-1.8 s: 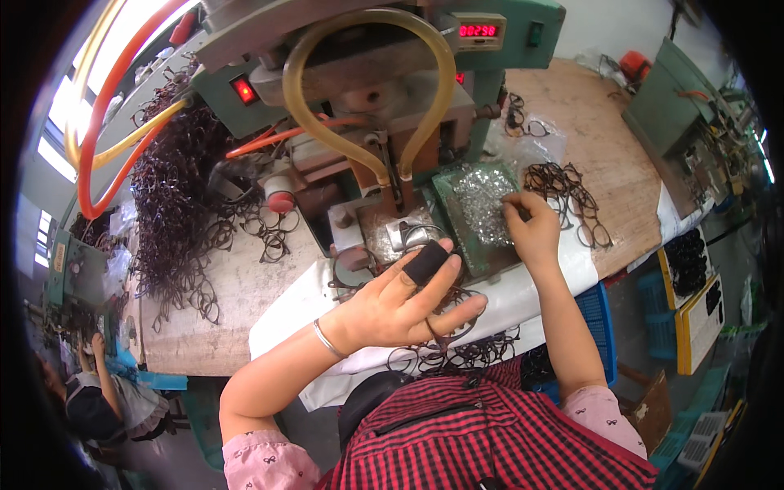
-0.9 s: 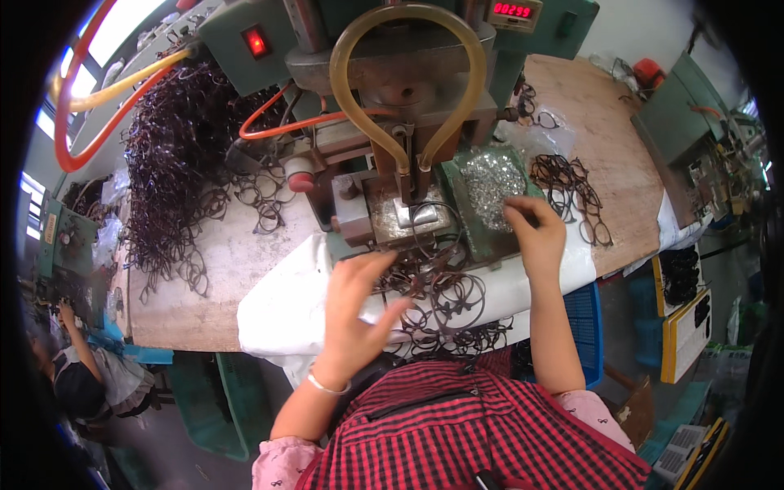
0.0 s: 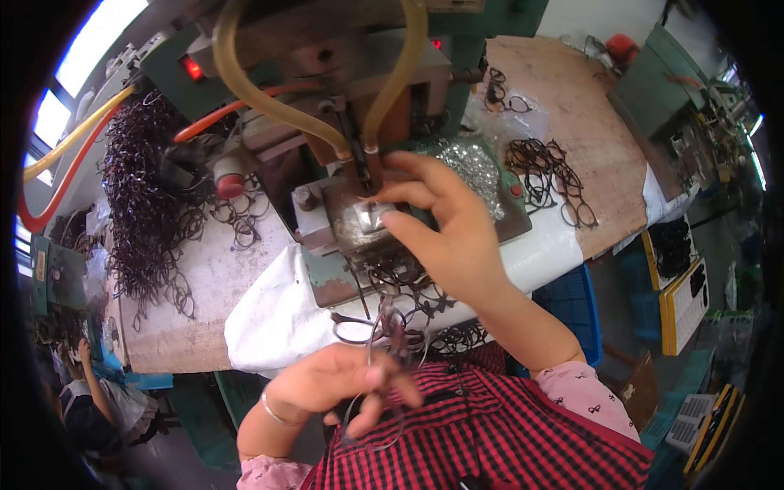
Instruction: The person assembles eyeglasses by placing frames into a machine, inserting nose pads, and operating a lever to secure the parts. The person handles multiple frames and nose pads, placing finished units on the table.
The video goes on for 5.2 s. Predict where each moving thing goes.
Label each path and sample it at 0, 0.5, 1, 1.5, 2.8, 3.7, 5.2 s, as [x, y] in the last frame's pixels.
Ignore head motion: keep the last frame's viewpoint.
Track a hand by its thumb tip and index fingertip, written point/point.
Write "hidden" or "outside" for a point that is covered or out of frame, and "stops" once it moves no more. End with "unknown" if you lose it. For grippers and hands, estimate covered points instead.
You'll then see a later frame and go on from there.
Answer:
dark eyeglass frame: [387, 374] [403, 256] [404, 237] hidden hidden hidden hidden
left hand: [378, 366]/[407, 397] [396, 237]/[440, 266] [335, 305]/[351, 300] [228, 204]/[220, 202] [190, 253]/[189, 245] [176, 239]/[183, 242] [362, 291]/[364, 271]
right hand: [392, 217]/[391, 165] [476, 191]/[480, 186] [493, 193]/[492, 185] [453, 201]/[455, 192] [391, 213]/[397, 190] [454, 214]/[454, 177] [453, 207]/[459, 205]

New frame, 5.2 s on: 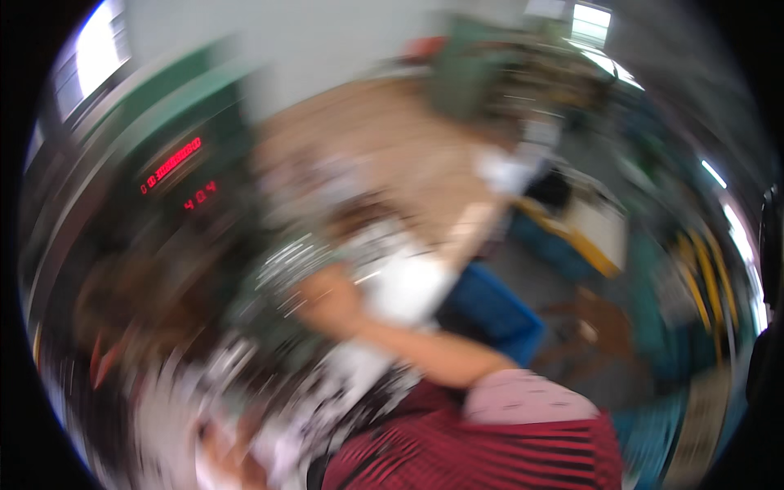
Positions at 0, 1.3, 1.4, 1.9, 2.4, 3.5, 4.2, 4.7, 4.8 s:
dark eyeglass frame: hidden [108, 372] [109, 366] [271, 352] [296, 330] hidden hidden hidden hidden
dark eyeglass frame: hidden [167, 389] [167, 389] [167, 389] [167, 389] [137, 418] [244, 365] [251, 361] [251, 361]
left hand: [262, 403]/[255, 388] [117, 407]/[104, 397] [115, 393]/[106, 390] [277, 389]/[271, 401] [348, 453]/[303, 423] [133, 430]/[126, 421] [270, 393]/[270, 400] [174, 443]/[165, 440] [148, 448]/[140, 446]
right hand: [304, 302]/[308, 297] [224, 346]/[219, 307] [230, 355]/[219, 306] [315, 285]/[318, 279] [315, 280]/[310, 274] [230, 340]/[221, 300] [316, 274]/[314, 266] [329, 275]/[326, 270] [321, 278]/[316, 272]

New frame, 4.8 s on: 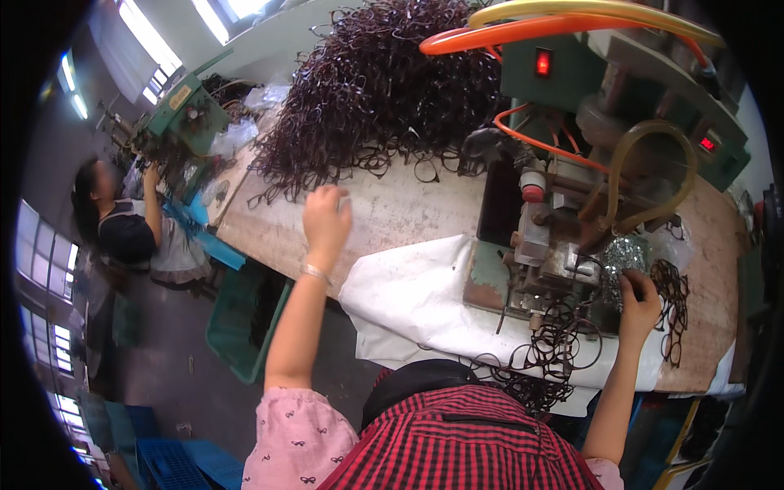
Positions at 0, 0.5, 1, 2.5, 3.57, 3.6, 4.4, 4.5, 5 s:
dark eyeglass frame: [339, 203] [370, 193] [442, 198] [556, 277] hidden hidden hidden hidden hidden
dark eyeglass frame: hidden hidden hidden [375, 183] [485, 133] [495, 145] [589, 277] stops
dark eyeglass frame: hidden hidden hidden [382, 229] [382, 229] [382, 229] [382, 229] [382, 229] [340, 178]
left hand: [351, 200]/[347, 192] [366, 202]/[363, 195] [438, 201]/[436, 181] [383, 208]/[387, 201] [525, 190]/[536, 169] [531, 215]/[543, 195] [517, 299]/[523, 298] [416, 255]/[414, 241] [346, 167]/[346, 148]
right hand: [626, 283]/[628, 275] [627, 305]/[631, 300] [588, 252]/[606, 224] [624, 276]/[626, 268] [589, 258]/[606, 228] [590, 265]/[606, 234] [637, 286]/[640, 280] stops

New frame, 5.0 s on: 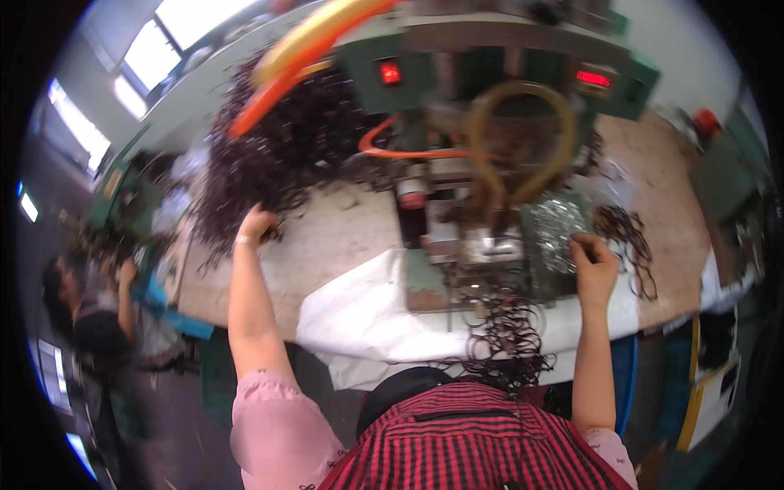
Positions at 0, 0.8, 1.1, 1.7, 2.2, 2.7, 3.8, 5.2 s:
dark eyeglass frame: [270, 229] [372, 162] [479, 322] [508, 270] [498, 264] [498, 264] hidden hidden
dark eyeglass frame: hidden hidden [335, 237] [335, 237] [327, 222] [353, 247] [501, 265] hidden
left hand: [274, 216]/[270, 198] [385, 181]/[390, 157] [456, 276]/[479, 279] [504, 279]/[522, 298] [347, 224]/[330, 215] [336, 215]/[340, 222] [500, 308]/[508, 306] [360, 208]/[369, 189]
right hand: [576, 247]/[577, 241] [498, 233]/[514, 191] [558, 254]/[564, 233] [567, 242]/[572, 238] [560, 240]/[561, 232] [531, 243]/[533, 220] [565, 240]/[567, 234] [500, 232]/[513, 199]

